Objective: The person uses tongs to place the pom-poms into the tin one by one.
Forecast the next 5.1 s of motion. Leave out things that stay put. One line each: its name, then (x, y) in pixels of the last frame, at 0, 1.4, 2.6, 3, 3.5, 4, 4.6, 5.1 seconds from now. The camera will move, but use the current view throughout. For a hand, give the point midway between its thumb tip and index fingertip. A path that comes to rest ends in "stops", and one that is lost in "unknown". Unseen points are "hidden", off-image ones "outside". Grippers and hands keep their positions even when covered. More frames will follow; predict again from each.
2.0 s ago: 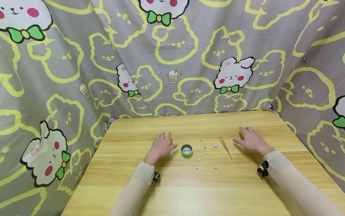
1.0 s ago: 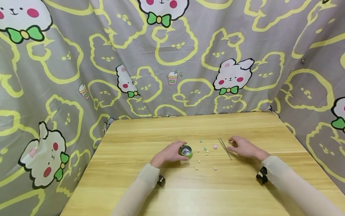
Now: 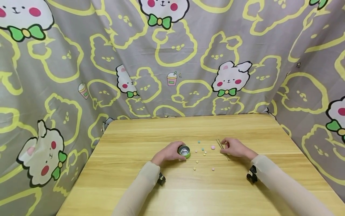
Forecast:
metal tongs: (223, 149) (226, 144) (222, 144) (222, 145) (222, 145) (222, 145) (222, 144) (220, 142)

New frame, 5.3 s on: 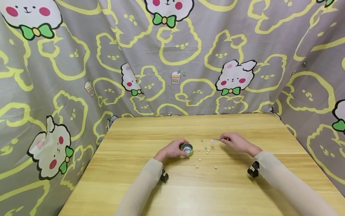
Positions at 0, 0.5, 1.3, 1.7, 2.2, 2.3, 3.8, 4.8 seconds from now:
metal tongs: (222, 140) (216, 138) (206, 139) (202, 142) (199, 143) (199, 144) (204, 142) (216, 144)
large pink pom-pom: (212, 141) (207, 140) (196, 141) (192, 144) (190, 147) (190, 147) (187, 150) (187, 150)
right hand: (222, 141) (216, 140) (204, 141) (201, 143) (198, 146) (198, 146) (203, 144) (215, 146)

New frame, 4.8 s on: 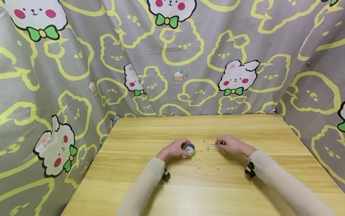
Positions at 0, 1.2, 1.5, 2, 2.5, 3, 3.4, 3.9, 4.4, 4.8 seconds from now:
metal tongs: (218, 145) (220, 148) (220, 148) (221, 145) (219, 141) (211, 141) (205, 142) (202, 142) stops
small yellow pom-pom: (210, 151) (211, 150) (211, 150) (212, 147) (209, 143) (201, 142) (195, 144) (192, 145) (192, 146) hidden
right hand: (217, 147) (219, 151) (220, 150) (221, 147) (219, 143) (210, 143) (204, 144) (202, 145) stops

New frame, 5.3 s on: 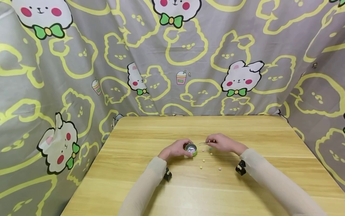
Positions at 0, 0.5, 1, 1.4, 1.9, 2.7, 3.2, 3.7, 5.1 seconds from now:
metal tongs: (209, 142) (217, 145) (226, 150) (230, 157) (230, 162) (229, 165) (229, 162) (227, 156) (205, 141)
small pink pom-pom: (220, 169) (220, 169) (220, 169) (220, 169) (220, 169) (221, 168) (221, 165) (218, 158) (197, 144)
right hand: (207, 145) (216, 147) (225, 152) (229, 160) (230, 165) (229, 169) (229, 165) (225, 159) (204, 144)

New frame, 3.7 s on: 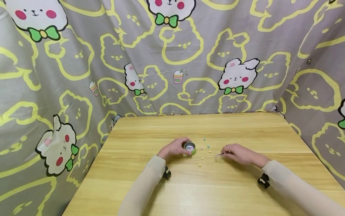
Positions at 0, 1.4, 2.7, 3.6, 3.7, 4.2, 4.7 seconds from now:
metal tongs: (224, 154) (203, 140) (200, 141) (210, 141) (212, 142) (215, 148) (212, 158)
small pink pom-pom: (216, 156) (195, 142) hidden hidden hidden hidden hidden
right hand: (223, 157) (202, 142) (199, 143) (209, 144) (211, 145) (214, 151) (212, 161)

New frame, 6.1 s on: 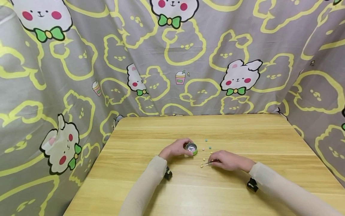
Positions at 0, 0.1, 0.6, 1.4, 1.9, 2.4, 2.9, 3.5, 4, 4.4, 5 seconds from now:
metal tongs: (211, 163) (211, 163) (211, 162) (212, 160) (213, 162) (213, 159) (214, 152) (213, 145) (209, 142) (206, 142) (203, 142)
small yellow pom-pom: (202, 166) (202, 166) (202, 166) (202, 166) (204, 165) (204, 163) (204, 154) (203, 146) (200, 143) (197, 144) (194, 145)
right hand: (210, 166) (210, 166) (211, 166) (212, 164) (213, 165) (213, 162) (213, 154) (212, 147) (208, 144) (206, 144) (202, 145)

